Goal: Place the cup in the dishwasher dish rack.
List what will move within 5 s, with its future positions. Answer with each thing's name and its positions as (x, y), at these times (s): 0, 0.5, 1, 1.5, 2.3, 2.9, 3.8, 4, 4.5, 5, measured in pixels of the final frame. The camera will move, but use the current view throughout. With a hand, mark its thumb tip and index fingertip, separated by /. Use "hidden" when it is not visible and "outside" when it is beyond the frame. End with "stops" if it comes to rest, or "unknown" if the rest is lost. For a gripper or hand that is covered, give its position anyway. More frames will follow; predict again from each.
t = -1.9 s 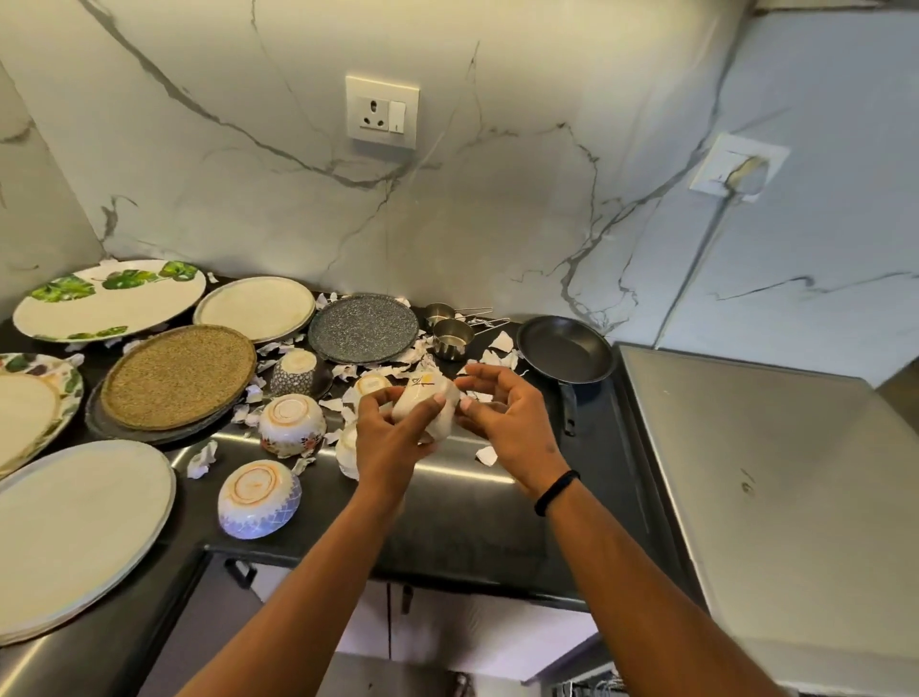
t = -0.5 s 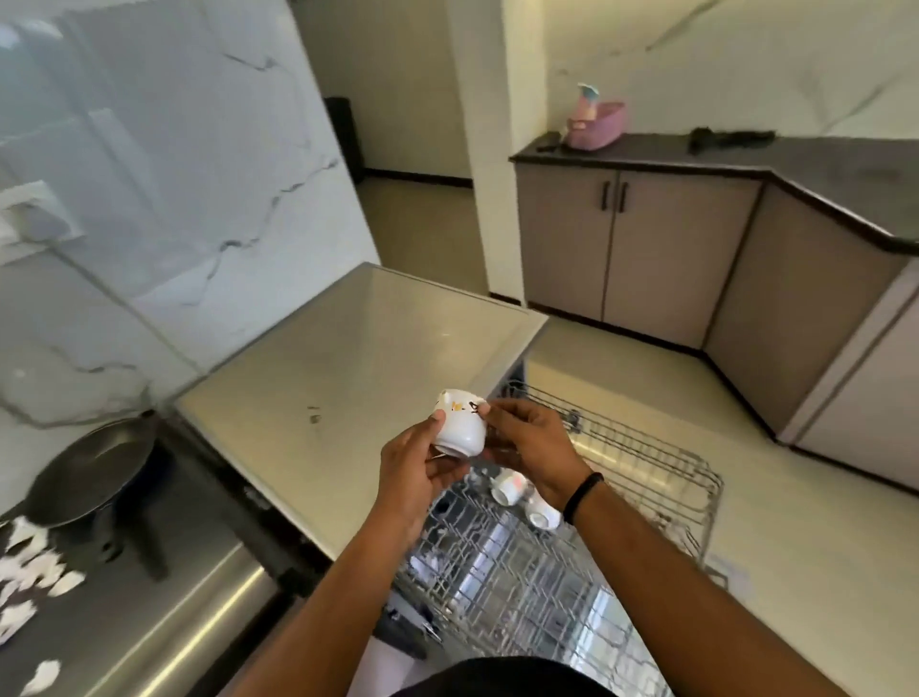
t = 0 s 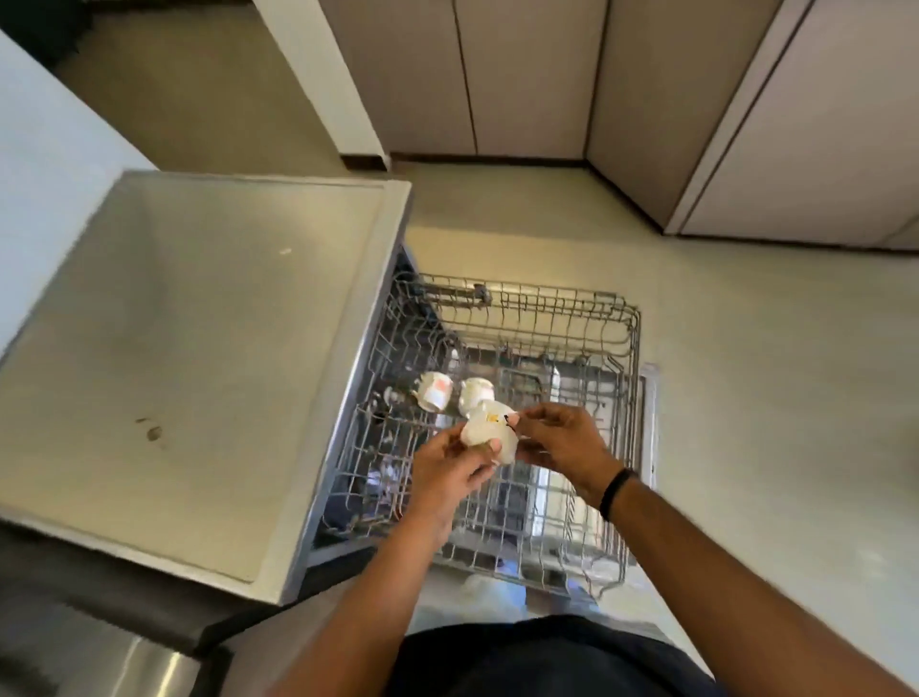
white cup with yellow and black motif: (490, 430) (517, 417) (512, 409) stops
left hand: (495, 452)/(481, 430) (523, 440)/(509, 425) (518, 426)/(510, 420) (518, 419)/(507, 425) (451, 437)/(443, 433) (339, 539)/(339, 538) outside outside outside outside
right hand: (511, 424)/(511, 426) (517, 412)/(531, 408) (511, 403)/(530, 397) (513, 395)/(534, 397) (593, 364)/(593, 383) (535, 383)/(533, 393) outside outside outside outside

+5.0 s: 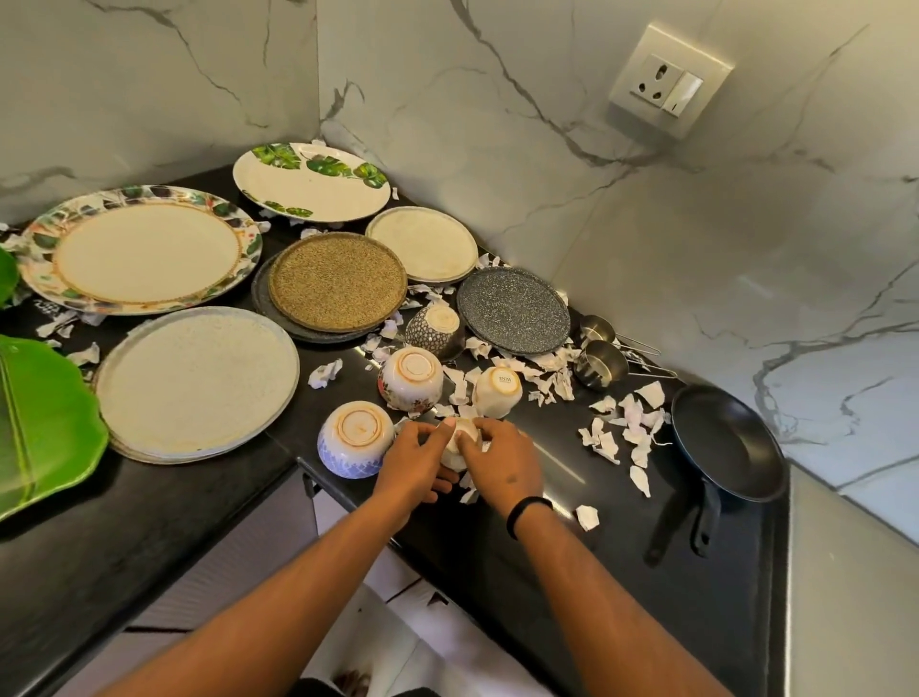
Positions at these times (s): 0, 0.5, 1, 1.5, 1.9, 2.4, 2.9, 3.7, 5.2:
white cup with brown speckled band: (458, 443) (444, 442) (544, 477) outside outside outside outside outside outside
left hand: (450, 415)/(445, 433) (435, 420)/(432, 435) (513, 459)/(556, 474) outside outside outside outside outside outside
right hand: (460, 433)/(464, 430) (454, 435)/(460, 419) (551, 479)/(557, 479) outside outside outside outside outside outside

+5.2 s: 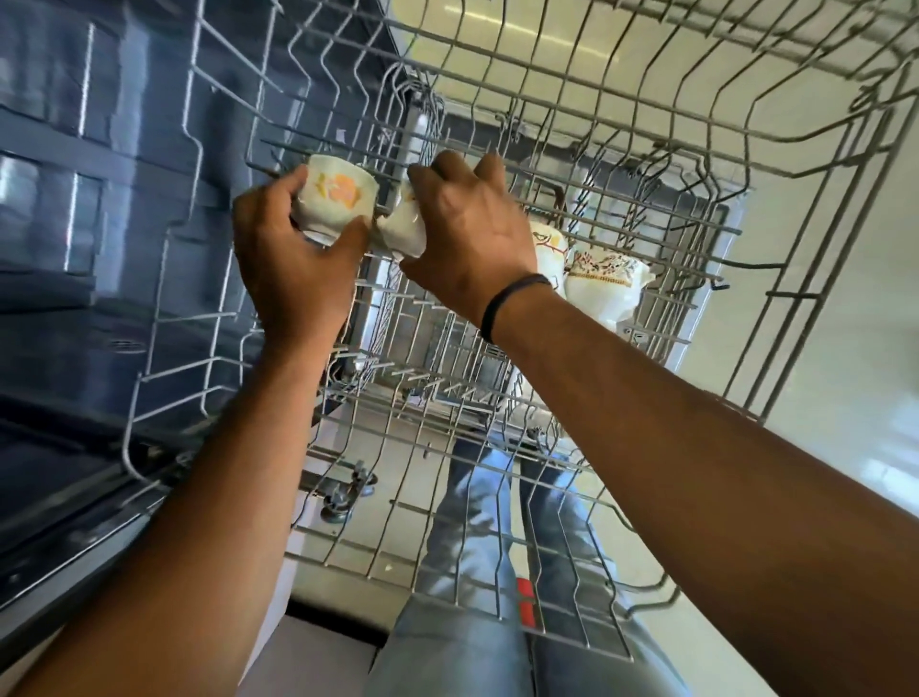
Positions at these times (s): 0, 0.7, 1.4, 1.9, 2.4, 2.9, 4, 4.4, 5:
white cup with yellow and black motif: (544, 254) (544, 254) (512, 258) (481, 254) (488, 249) stops
white cup with brown speckled band: (605, 285) (605, 285) (605, 285) (605, 285) (589, 290) (583, 289) (566, 282) stops
left hand: (367, 224)/(308, 176) (379, 235)/(353, 211) (515, 282)/(486, 276) (483, 287)/(459, 281) (583, 330)/(562, 318) (550, 315)/(543, 314) (473, 380)/(439, 351) unknown
right hand: (409, 239)/(419, 185) (393, 249)/(406, 179) (506, 283)/(524, 228) (479, 287)/(498, 207) (604, 317)/(598, 246) (586, 325)/(599, 251) (784, 260)/(802, 128) unknown

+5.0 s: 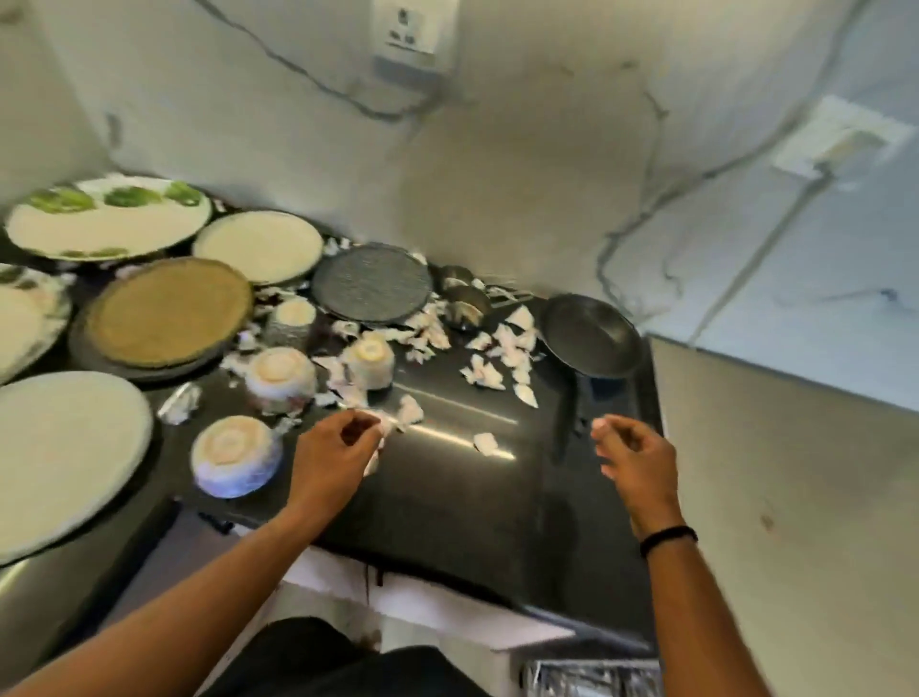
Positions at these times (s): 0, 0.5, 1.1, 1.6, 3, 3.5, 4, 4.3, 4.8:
white cup with faint print: (369, 362) (369, 362) (365, 353) (372, 333) outside outside outside outside outside
left hand: (380, 428)/(381, 424) (331, 388)/(330, 384) (360, 346)/(353, 352) (353, 319)/(351, 339) outside outside outside outside outside
right hand: (590, 422)/(594, 427) (397, 354)/(408, 348) (369, 357)/(380, 355) (371, 342)/(389, 327) outside outside outside outside outside

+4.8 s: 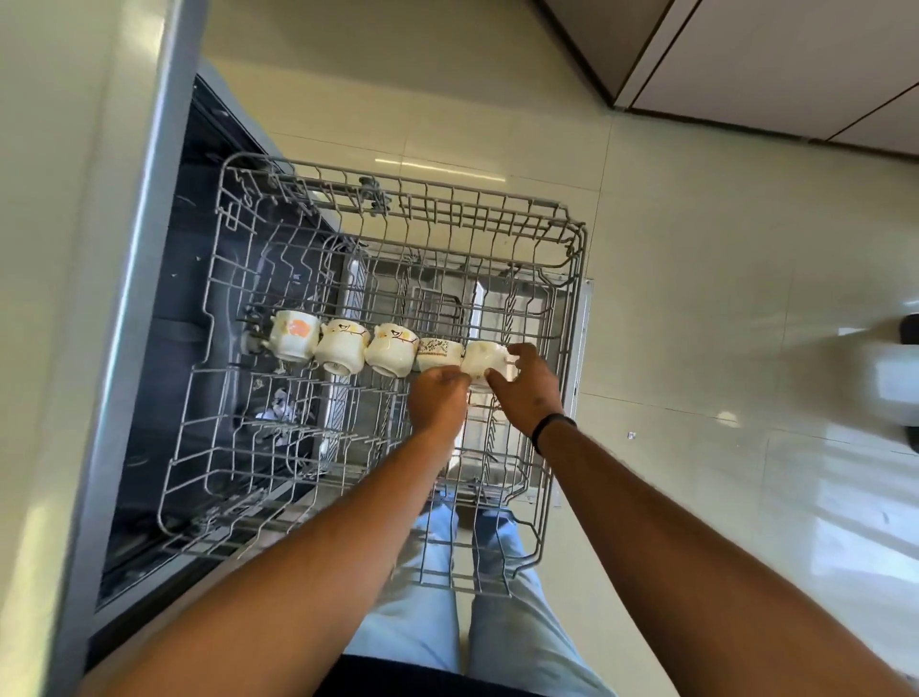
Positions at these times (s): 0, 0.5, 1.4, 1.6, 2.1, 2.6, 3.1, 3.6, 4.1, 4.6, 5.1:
white bowl with blue pattern: outside outside outside outside outside outside outside outside outside outside (234, 522)
left hand: (465, 380)/(475, 381) (333, 401)/(345, 392) outside outside outside outside outside outside unknown
right hand: (491, 371)/(508, 348) (587, 300)/(591, 310) outside outside outside outside outside outside outside outside (253, 451)/(243, 448)

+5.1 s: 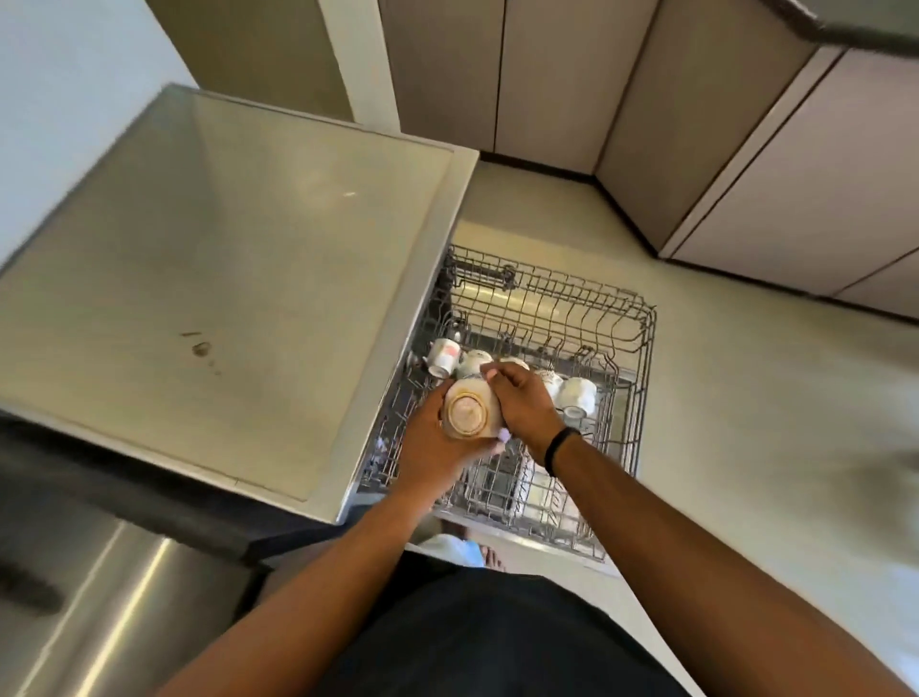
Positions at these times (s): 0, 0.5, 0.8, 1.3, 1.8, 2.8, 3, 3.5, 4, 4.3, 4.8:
white bowl with blue pattern: (471, 410) (466, 419) (444, 402) (434, 404) (434, 393) (440, 399) (440, 399) hidden hidden hidden hidden
left hand: (504, 449)/(472, 395) (492, 444)/(460, 412) (468, 417)/(438, 393) (453, 419)/(416, 396) (454, 402)/(421, 390) (473, 404)/(446, 396) (449, 400)/(433, 394) (178, 619)/(176, 612) outside outside outside
right hand: (489, 369)/(476, 372) (465, 418)/(475, 413) (443, 408)/(463, 400) (437, 406)/(452, 405) (440, 388)/(452, 390) (463, 360)/(464, 369) (434, 350)/(434, 360) (223, 495)/(228, 504) outside outside outside

